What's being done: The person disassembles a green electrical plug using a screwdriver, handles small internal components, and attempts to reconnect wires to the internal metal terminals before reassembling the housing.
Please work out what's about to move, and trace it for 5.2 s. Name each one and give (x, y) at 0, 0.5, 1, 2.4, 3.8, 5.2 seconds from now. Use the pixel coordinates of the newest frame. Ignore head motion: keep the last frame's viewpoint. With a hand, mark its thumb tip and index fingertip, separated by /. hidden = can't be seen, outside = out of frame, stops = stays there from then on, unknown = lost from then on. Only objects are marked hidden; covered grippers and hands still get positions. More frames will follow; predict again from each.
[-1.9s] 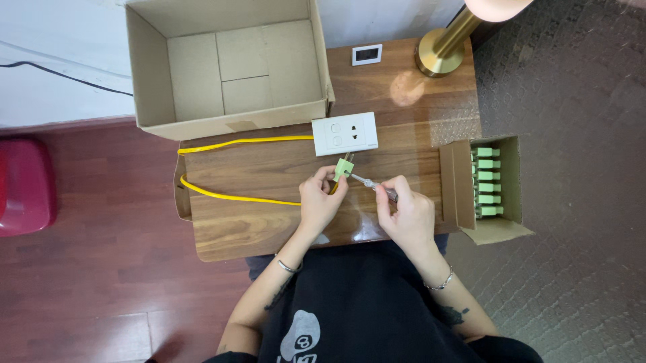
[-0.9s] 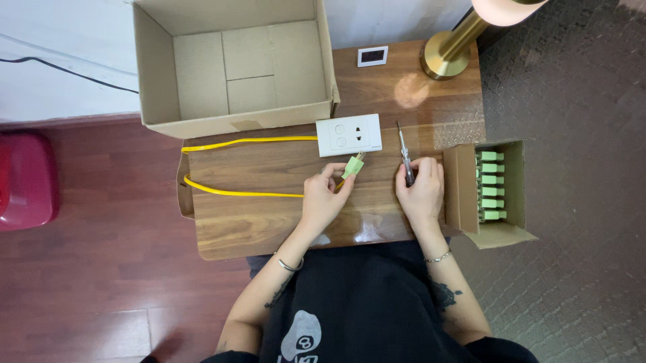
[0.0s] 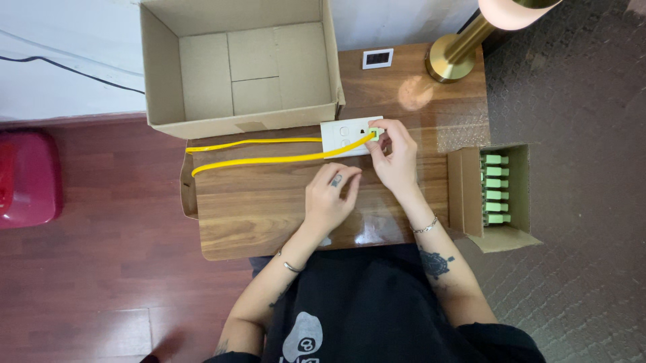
left hand: (357, 176)/(360, 173) (347, 152)/(339, 132) (348, 153)/(343, 130) (338, 142)/(331, 131) (360, 154)/(339, 128) (359, 153)/(340, 129)

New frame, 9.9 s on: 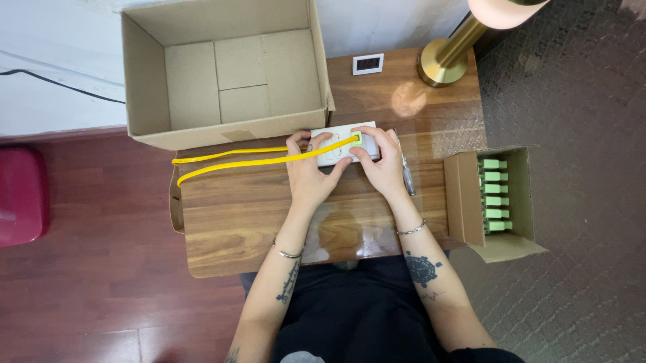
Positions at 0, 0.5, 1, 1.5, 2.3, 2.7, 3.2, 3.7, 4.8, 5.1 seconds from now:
left hand: (350, 160)/(330, 136) (351, 161)/(329, 136) (351, 159)/(329, 136) (351, 160)/(329, 136) (349, 159)/(336, 136) (350, 158)/(337, 137) (346, 157)/(336, 136) (337, 150)/(317, 134) (349, 158)/(335, 132) (350, 158)/(335, 132)

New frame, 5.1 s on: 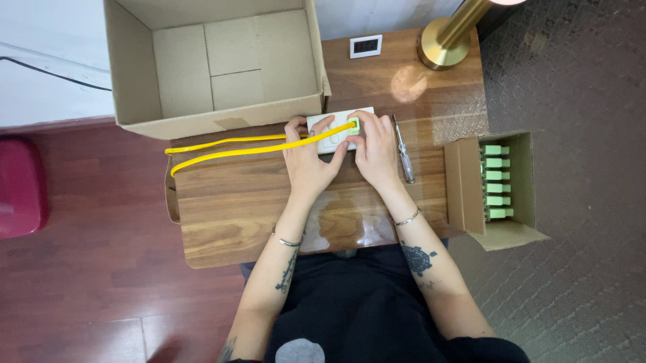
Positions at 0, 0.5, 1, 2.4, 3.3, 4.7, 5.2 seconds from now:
clear-handled tester screwdriver: (403, 150) (403, 150) (403, 150) (401, 153) (372, 173) (364, 177) (361, 172)
green plug body: (354, 125) (356, 126) (359, 152) (354, 180) stops
green plug cover: hidden hidden (359, 152) (354, 178) stops
yellow electrical cable: (261, 150) (263, 151) (260, 166) (250, 178) stops
left hand: (347, 145)/(332, 119) (348, 144)/(334, 117) (359, 186)/(356, 185) (354, 188)/(350, 174) stops
right hand: (346, 134)/(350, 117) (350, 139)/(352, 118) (354, 162)/(360, 141) (400, 167)/(415, 169) (373, 174)/(376, 167) (365, 182)/(358, 168) (366, 176)/(352, 170)

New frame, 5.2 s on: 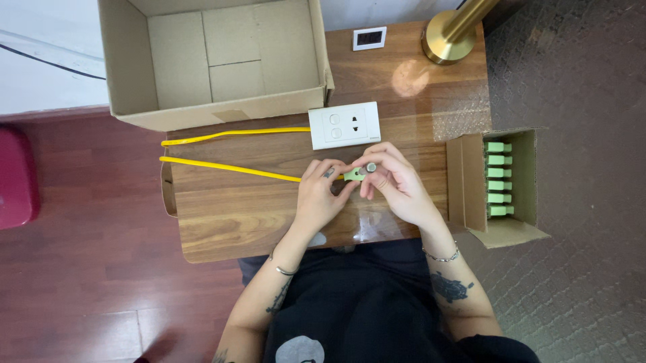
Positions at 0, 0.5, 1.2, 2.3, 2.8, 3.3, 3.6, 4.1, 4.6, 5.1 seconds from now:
clear-handled tester screwdriver: (368, 168) (372, 174) (372, 176) (368, 170) (368, 167) (367, 169) (375, 169) (408, 143) stops
left hand: (354, 183)/(353, 169) (354, 183)/(353, 169) (354, 184)/(352, 170) (352, 183)/(352, 170) (353, 183)/(352, 170) (355, 185)/(354, 169) (354, 184)/(352, 168) (355, 183)/(353, 168) (355, 186)/(353, 169) (353, 197)/(352, 179)
right hand: (370, 171)/(355, 165) (351, 183)/(364, 169) (354, 186)/(369, 170) (355, 185)/(356, 158) (367, 171)/(353, 161) (361, 174)/(357, 161) (370, 170)/(368, 158) (408, 152)/(417, 153) (399, 159)/(401, 156) (362, 191)/(362, 177)

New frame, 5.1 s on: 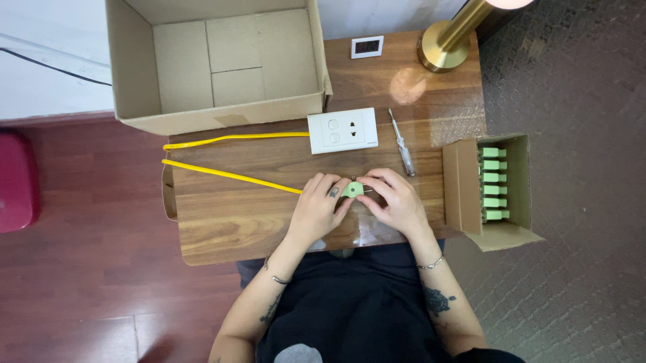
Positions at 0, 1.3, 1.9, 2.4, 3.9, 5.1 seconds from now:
green plug cover: (352, 189) (363, 170) (370, 162) stops
left hand: (350, 200)/(350, 182) (332, 193)/(336, 191) (332, 193)/(335, 191) (333, 193)/(336, 192) (332, 193)/(337, 191) (323, 176)/(327, 174)
right hand: (360, 194)/(359, 180) (374, 175)/(370, 172) (377, 174)/(375, 174) (369, 184)/(370, 184) (376, 182)/(374, 181) (362, 195)/(362, 183)

